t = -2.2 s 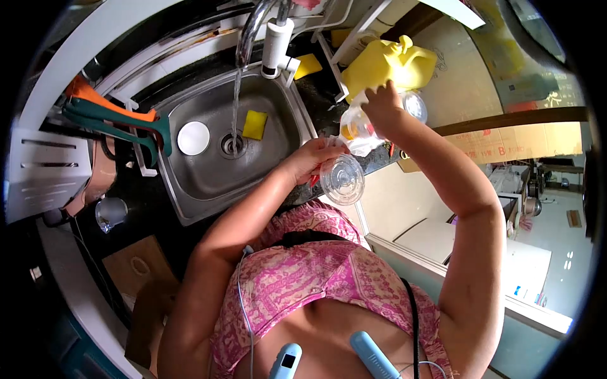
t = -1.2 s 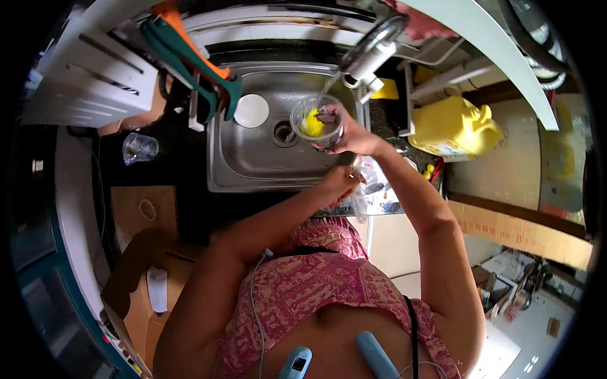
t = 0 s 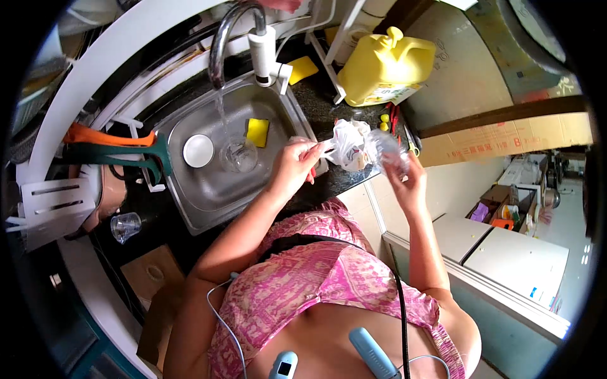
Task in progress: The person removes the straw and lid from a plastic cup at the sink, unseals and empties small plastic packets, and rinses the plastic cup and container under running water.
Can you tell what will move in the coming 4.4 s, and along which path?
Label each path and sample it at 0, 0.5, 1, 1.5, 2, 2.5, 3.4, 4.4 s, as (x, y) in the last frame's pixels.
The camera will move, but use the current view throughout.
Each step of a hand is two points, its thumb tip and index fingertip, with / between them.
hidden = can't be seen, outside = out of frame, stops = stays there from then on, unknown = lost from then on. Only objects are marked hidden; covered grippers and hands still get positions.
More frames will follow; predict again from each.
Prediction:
white plastic bag: (349, 144) (353, 143) (351, 144) (341, 139) (361, 148) (353, 153) (351, 146) (361, 159)
red plastic wrapper: (310, 174) (314, 163) (312, 158) hidden hidden hidden hidden hidden
left hand: (321, 144)/(324, 151) (340, 130)/(344, 126) (339, 124)/(343, 112) (283, 105)/(286, 83) (369, 117)/(373, 122) (353, 162)/(354, 160) (350, 153)/(360, 142) (368, 160)/(362, 113)
right hand: (385, 166)/(387, 155) (371, 148)/(373, 146) (363, 148)/(356, 134) (380, 124)/(372, 120) (382, 136)/(380, 126) (382, 145)/(377, 128) (374, 140)/(376, 133) (382, 145)/(391, 144)

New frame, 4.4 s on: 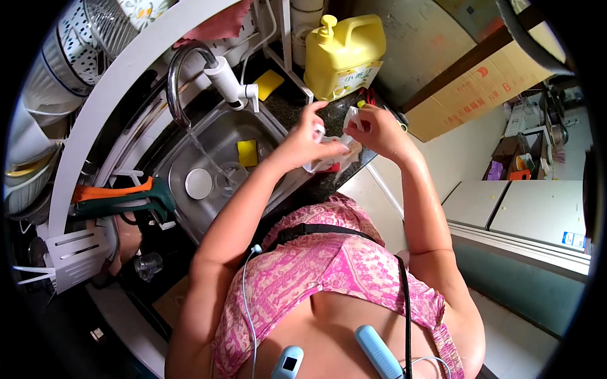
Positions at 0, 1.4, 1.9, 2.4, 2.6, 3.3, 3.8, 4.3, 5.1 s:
white plastic bag: (333, 152) (340, 139) (342, 138) (338, 150) (334, 144) (313, 150) (326, 154) (340, 146) (338, 145)
small whitish plastic packet: hidden (389, 162) (364, 166) (378, 112) (432, 105) hidden hidden hidden hidden
left hand: (340, 150)/(323, 107) (325, 135)/(329, 134) (322, 141)/(327, 135) (330, 155)/(327, 154) (326, 155)/(325, 143) (289, 114)/(295, 110) (311, 151)/(316, 137) (315, 136)/(319, 132) (317, 144)/(320, 111)
right hand: (349, 132)/(359, 127) (400, 176)/(393, 156) (369, 160)/(379, 131) (382, 132)/(383, 132) (437, 103)/(440, 100) (305, 138)/(307, 132) (337, 160)/(331, 151) (373, 132)/(381, 117) (334, 161)/(322, 148)

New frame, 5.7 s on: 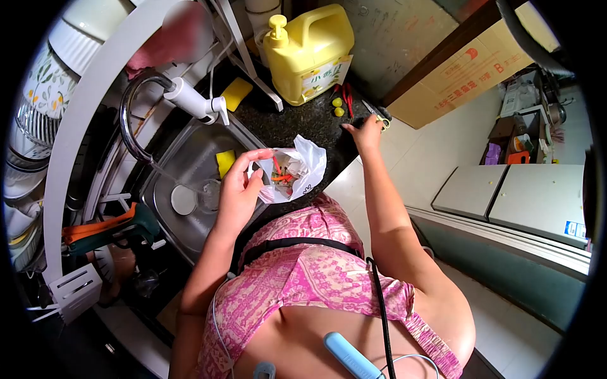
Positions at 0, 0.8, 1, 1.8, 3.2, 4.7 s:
white plastic bag: (293, 171) (296, 168) (296, 163) (296, 165) (294, 170) (307, 165)
small yellow-green fruit: (337, 102) (337, 102) (337, 102) (325, 108) hidden hidden
small yellow-green fruit: (339, 112) (339, 112) (339, 112) (320, 114) hidden hidden
green chili stem scraps: (357, 123) (330, 144) hidden hidden hidden hidden
left hand: (261, 174)/(268, 151) (267, 173)/(269, 139) (269, 170)/(270, 137) (263, 169)/(270, 143) (280, 138)/(298, 155) (258, 201)/(247, 205)
right hand: (346, 125)/(368, 121) (326, 145)/(328, 138) (304, 177)/(295, 169) (322, 125)/(317, 110) (292, 152)/(295, 144) (346, 150)/(349, 151)

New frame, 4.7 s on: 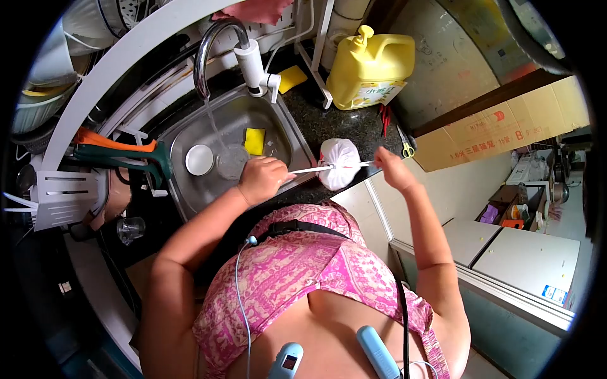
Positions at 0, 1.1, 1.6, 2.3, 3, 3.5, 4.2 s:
white plastic bag: (338, 164) (333, 179) (365, 144) stops
left hand: (293, 177)/(281, 177) (358, 158)/(357, 157) (301, 173)/(304, 166) (227, 164)/(232, 164) (212, 173)/(215, 168) (208, 178)/(219, 173) (220, 155)/(225, 152)
right hand: (379, 160)/(381, 162) (354, 149)/(344, 143) (393, 134)/(394, 132) (226, 166)/(226, 166) (235, 152)/(247, 147) (220, 172)/(215, 136) (232, 173)/(234, 143)

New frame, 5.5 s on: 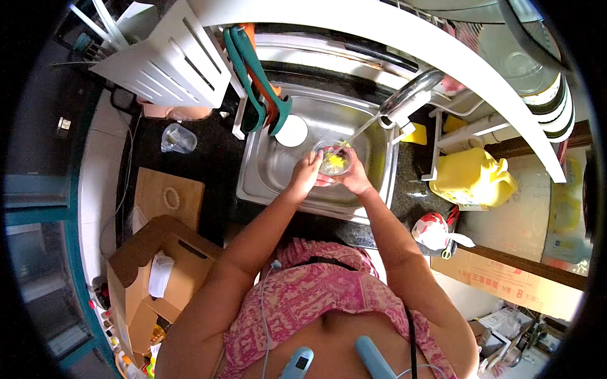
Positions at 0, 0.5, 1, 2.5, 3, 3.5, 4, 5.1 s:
large clear printed plastic cup: (333, 160) (333, 156) (334, 158) (335, 156) (327, 159) (320, 154) (321, 157) (334, 157)
left hand: (321, 150)/(320, 152) (320, 165)/(321, 141) (324, 165)/(319, 142) (326, 152)/(322, 144) (314, 146)/(320, 140) (295, 149)/(307, 151) (311, 143)/(315, 145) (293, 169)/(306, 151)
right hand: (327, 173)/(343, 143) (335, 162)/(344, 144) (339, 156)/(338, 154) (327, 176)/(342, 145) (355, 153)/(342, 157) (327, 159)/(347, 136) (336, 153)/(336, 159) (330, 180)/(337, 146)

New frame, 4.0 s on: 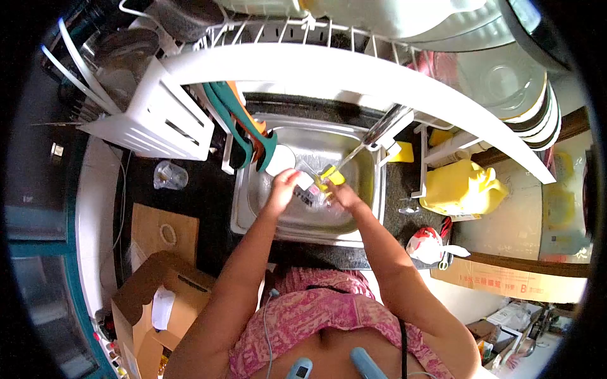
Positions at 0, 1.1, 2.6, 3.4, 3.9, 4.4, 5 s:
large clear printed plastic cup: (310, 187) (323, 186) (303, 170) (301, 201) (303, 213) (309, 222) (337, 226)
left hand: (300, 174)/(303, 176) (283, 202)/(294, 183) (315, 181)/(295, 168) (278, 179)/(306, 180) (285, 214)/(269, 211) (288, 230)/(280, 213) (289, 240)/(289, 225)
right hand: (325, 181)/(325, 186) (320, 209)/(325, 175) (315, 172)/(311, 159) (311, 227)/(307, 187) (320, 228)/(312, 202) (345, 249)/(335, 227) (358, 250)/(354, 231)

